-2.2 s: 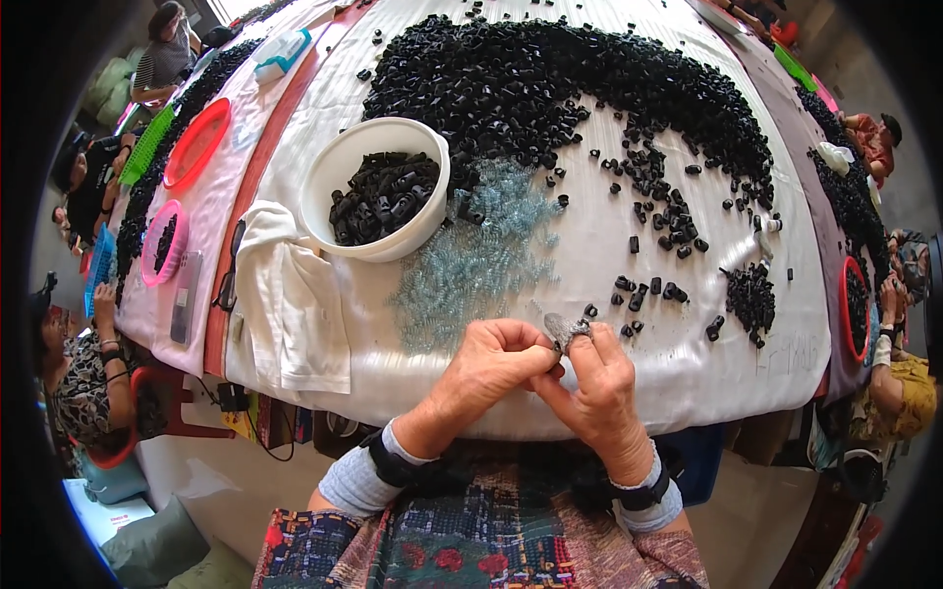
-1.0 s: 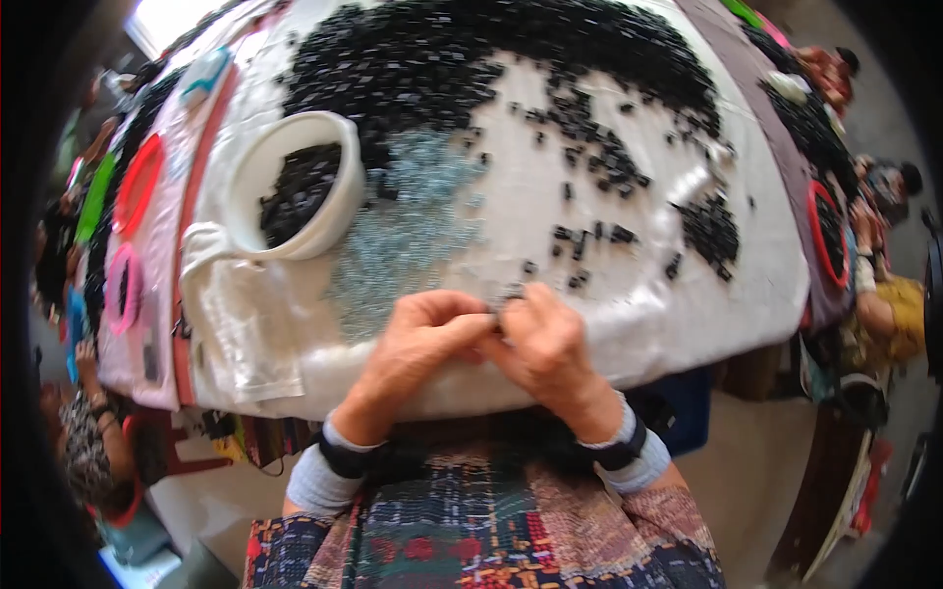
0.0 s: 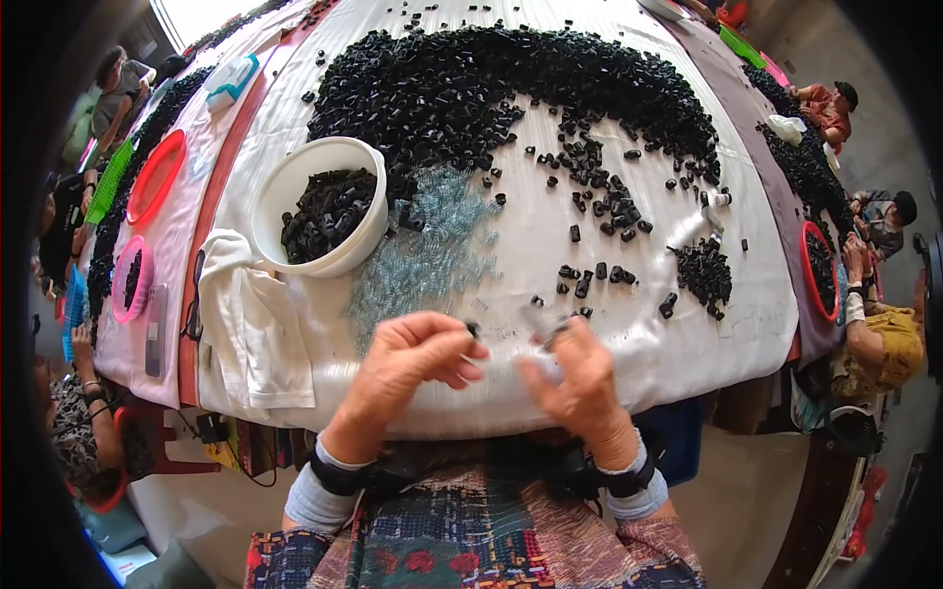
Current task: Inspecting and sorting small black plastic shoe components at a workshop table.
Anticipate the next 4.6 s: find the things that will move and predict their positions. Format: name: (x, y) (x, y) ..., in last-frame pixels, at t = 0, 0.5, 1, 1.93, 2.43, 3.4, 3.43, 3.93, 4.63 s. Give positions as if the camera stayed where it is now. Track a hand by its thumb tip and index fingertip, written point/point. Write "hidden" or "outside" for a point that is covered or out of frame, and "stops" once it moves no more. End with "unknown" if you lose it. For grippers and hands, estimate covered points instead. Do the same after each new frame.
small black plastic cap: (584, 283) hidden hidden hidden hidden (471, 345) (471, 344) (493, 348) (506, 347)
left hand: (460, 334)/(469, 333) (326, 210)/(341, 203) (435, 312)/(445, 309) unknown
right hand: (528, 357)/(540, 340) (577, 311)/(579, 293) (560, 315)/(559, 294) (563, 326)/(565, 306) (494, 401)/(480, 376) (498, 321)/(496, 305) (502, 324)/(500, 309) (513, 361)/(500, 339) (526, 357)/(522, 332)

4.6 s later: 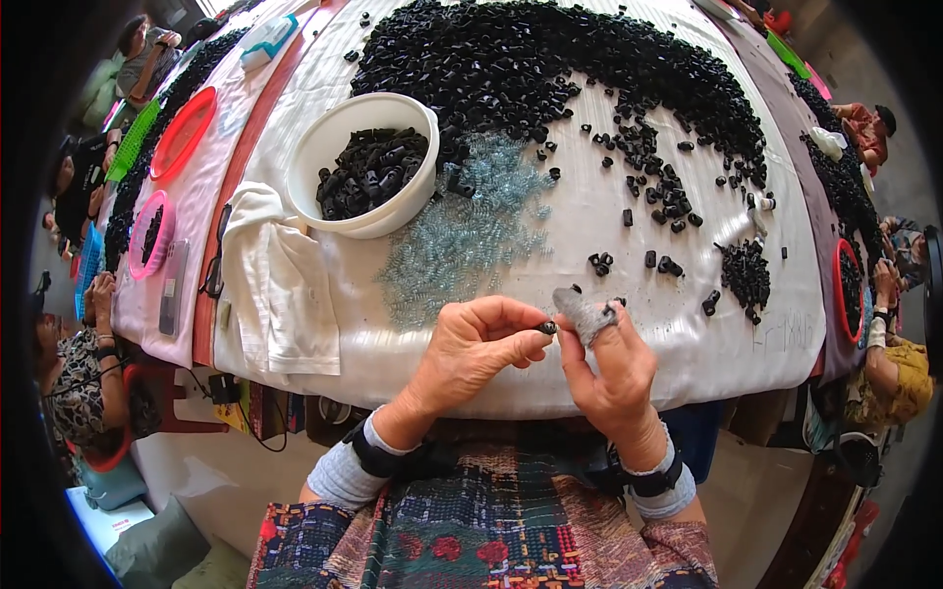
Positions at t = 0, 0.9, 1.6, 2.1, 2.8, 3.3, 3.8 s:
left hand: (542, 340)/(546, 322) (531, 327)/(534, 315) (528, 328)/(532, 317) (540, 338)/(542, 326) (544, 338)/(544, 328) (543, 336)/(545, 334) (546, 347)/(547, 343)
right hand: (570, 338)/(571, 312) (617, 326)/(622, 302) (592, 330)/(589, 316) (573, 329)/(588, 303) (564, 331)/(570, 316) (534, 358)/(559, 311) (546, 354)/(567, 348)

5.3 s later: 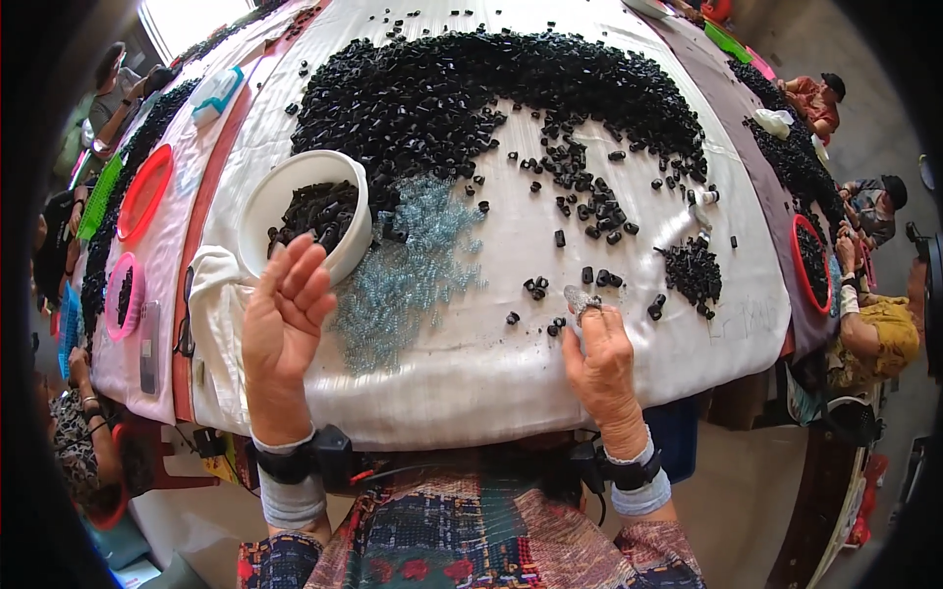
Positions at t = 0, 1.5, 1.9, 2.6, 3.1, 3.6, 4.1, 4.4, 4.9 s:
small black plastic cap: (560, 239) hidden hidden (463, 343) (473, 348) (486, 343) (460, 303) (463, 300) (468, 293)
left hand: (273, 254)/(304, 241) (457, 355)/(474, 349) (464, 370)/(472, 361) (450, 351)/(450, 340) (468, 363)/(463, 344) (476, 360)/(478, 341) (445, 316)/(449, 296) (445, 309)/(451, 292) (450, 303)/(455, 288)
right hand: (570, 334)/(576, 315) (567, 264)/(565, 241) (486, 388)/(467, 357) (502, 334)/(496, 321) (504, 361)/(492, 340) (516, 346)/(510, 317) (564, 312)/(560, 285) (544, 333)/(536, 317) (539, 338)/(531, 322)

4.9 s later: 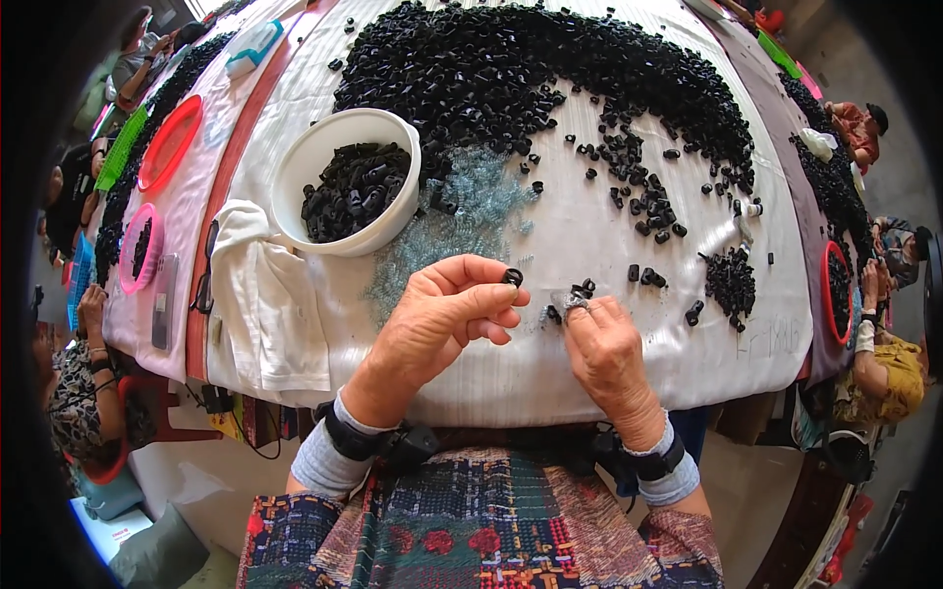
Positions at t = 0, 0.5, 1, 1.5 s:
small black plastic cap: (513, 277) (507, 286) (503, 294) (508, 305)
left hand: (498, 286)/(504, 272) (492, 293)/(498, 280) (490, 302)/(495, 289) (501, 315)/(503, 302)

